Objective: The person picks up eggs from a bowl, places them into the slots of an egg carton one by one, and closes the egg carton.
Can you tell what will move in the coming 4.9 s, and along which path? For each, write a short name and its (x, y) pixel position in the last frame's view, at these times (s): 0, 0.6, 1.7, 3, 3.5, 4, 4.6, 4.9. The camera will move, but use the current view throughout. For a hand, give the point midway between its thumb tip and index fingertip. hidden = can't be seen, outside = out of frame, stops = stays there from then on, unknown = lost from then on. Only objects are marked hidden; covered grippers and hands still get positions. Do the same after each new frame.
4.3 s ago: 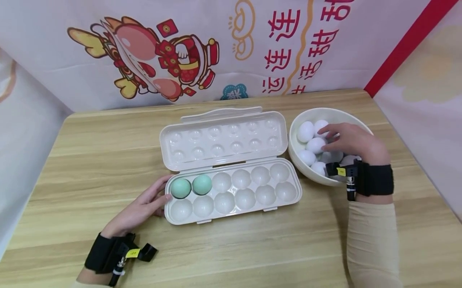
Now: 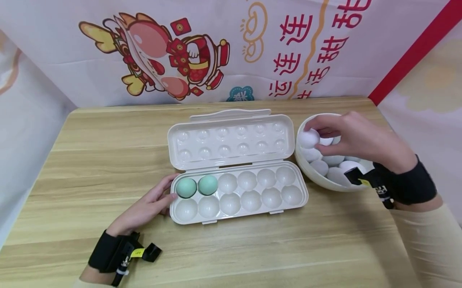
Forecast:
white egg: (309, 138) (282, 148) (240, 166) (226, 182) stops
right hand: (306, 144) (280, 152) (238, 169) (222, 186) (223, 185) (229, 183) (240, 178) (250, 173)

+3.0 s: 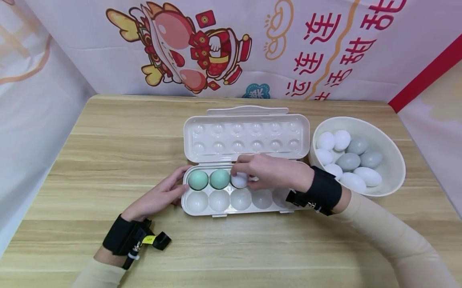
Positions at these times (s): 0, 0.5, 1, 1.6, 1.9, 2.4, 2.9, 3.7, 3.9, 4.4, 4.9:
right hand: (236, 182) (237, 181) (243, 179) (255, 175) (265, 171) (275, 167) (289, 157) (310, 150) (315, 151) (325, 156) (335, 159)

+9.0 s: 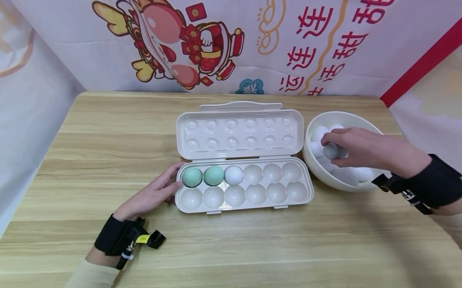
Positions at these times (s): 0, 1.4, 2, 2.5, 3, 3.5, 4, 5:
gray egg: (334, 150) (309, 153) (286, 162) (271, 168) (260, 171) (257, 170) (256, 170) (253, 172)
right hand: (322, 158) (299, 160) (277, 168) (263, 175) (255, 177) (252, 175) stops

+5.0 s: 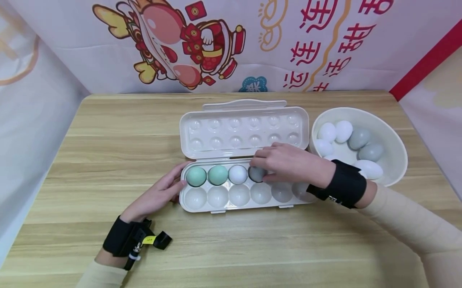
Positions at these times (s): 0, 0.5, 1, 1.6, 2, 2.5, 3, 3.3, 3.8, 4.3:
right hand: (254, 175) (258, 172) (267, 168) (284, 157) (295, 150) (309, 139) (319, 135) (323, 135) (322, 138) (320, 142)

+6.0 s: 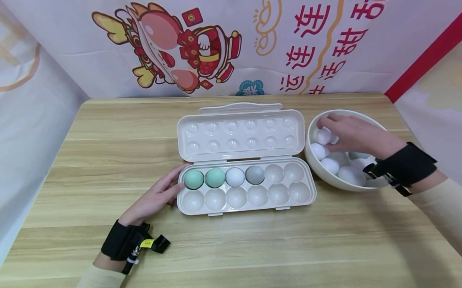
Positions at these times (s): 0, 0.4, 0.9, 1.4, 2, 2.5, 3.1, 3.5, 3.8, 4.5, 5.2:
white egg: (323, 136) (322, 137) (321, 137) (318, 137) (304, 143) (292, 153) (281, 162) (276, 169) (275, 172) stops
right hand: (318, 141) (316, 143) (316, 143) (312, 143) (299, 149) (286, 157) (276, 165) (272, 170) (272, 173) (267, 176) (268, 177)

